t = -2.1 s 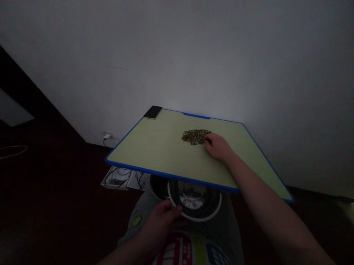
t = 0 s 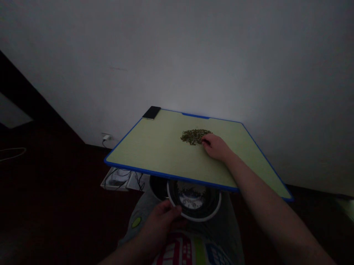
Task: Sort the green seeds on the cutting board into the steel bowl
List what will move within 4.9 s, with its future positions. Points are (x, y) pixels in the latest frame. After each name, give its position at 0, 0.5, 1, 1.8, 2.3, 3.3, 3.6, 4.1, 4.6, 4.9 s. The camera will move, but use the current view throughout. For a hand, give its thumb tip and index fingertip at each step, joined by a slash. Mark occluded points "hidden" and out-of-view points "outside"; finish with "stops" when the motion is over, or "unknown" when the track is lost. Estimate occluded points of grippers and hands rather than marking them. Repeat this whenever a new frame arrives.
right hand: (204, 143)/(201, 143) (204, 142)/(201, 143) (203, 143)/(199, 143) (202, 143)/(198, 144) (201, 144)/(198, 145) (202, 143)/(198, 144) (201, 143)/(198, 143) (199, 144)/(196, 145) (197, 146)/(194, 147) (194, 148)/(194, 148)

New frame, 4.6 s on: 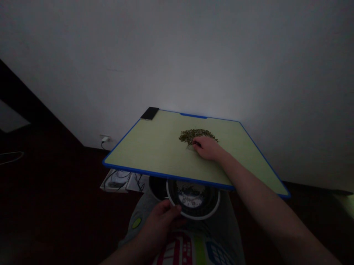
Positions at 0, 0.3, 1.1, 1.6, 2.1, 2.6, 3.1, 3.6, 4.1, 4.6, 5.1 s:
steel bowl with a few dark seeds: (193, 197) (193, 197) (193, 198) (194, 198) (194, 199) (192, 199) (204, 200) (221, 198) (220, 197) (227, 199) (227, 199)
steel bowl with green seeds: (159, 187) (159, 187) (159, 187) (159, 187) (159, 187) (159, 187) (159, 187) (159, 187) (159, 187) (159, 187) (168, 187)
small clear plastic scraper: (191, 146) (189, 148) (188, 167) (193, 173) (195, 177) (209, 167) (221, 158) (226, 154) (225, 155) (226, 154) (227, 151)
left hand: (182, 205)/(183, 205) (181, 205)/(182, 206) (183, 206)/(185, 204) (184, 205)/(183, 204) (182, 205)/(183, 204) (184, 205)/(185, 204) (191, 203)/(192, 202) (205, 195)/(206, 194) (203, 195)/(204, 194) (157, 200)/(157, 203) (159, 188)/(160, 187)
right hand: (195, 146)/(193, 147) (193, 148)/(193, 148) (192, 167)/(195, 167) (193, 171)/(198, 172) (196, 176)/(201, 178) (199, 191)/(201, 190) (224, 160)/(222, 161) (229, 156)/(227, 159) (229, 156)/(227, 158) (229, 156)/(227, 158) (230, 152)/(230, 157)

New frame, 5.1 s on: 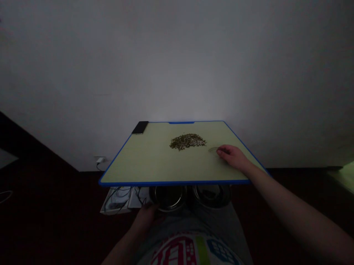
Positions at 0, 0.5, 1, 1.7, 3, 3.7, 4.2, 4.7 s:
steel bowl with green seeds: (168, 196) (169, 205) (178, 210) (179, 212) (181, 209) (180, 209) stops
small clear plastic scraper: (215, 150) (212, 133) (212, 137) (204, 136) (209, 142) (209, 143) stops
left hand: (158, 198)/(160, 197) (158, 215)/(158, 206) (166, 224)/(163, 205) (167, 223)/(165, 203) (171, 221)/(165, 202) (171, 222)/(164, 204) (171, 223)/(164, 202) (168, 222)/(164, 202)
right hand: (217, 151)/(218, 155) (216, 133)/(212, 133) (216, 135)/(211, 133) (206, 135)/(202, 134) (213, 140)/(208, 139) (213, 141)/(209, 139) (211, 141)/(207, 139) (210, 141)/(205, 139)

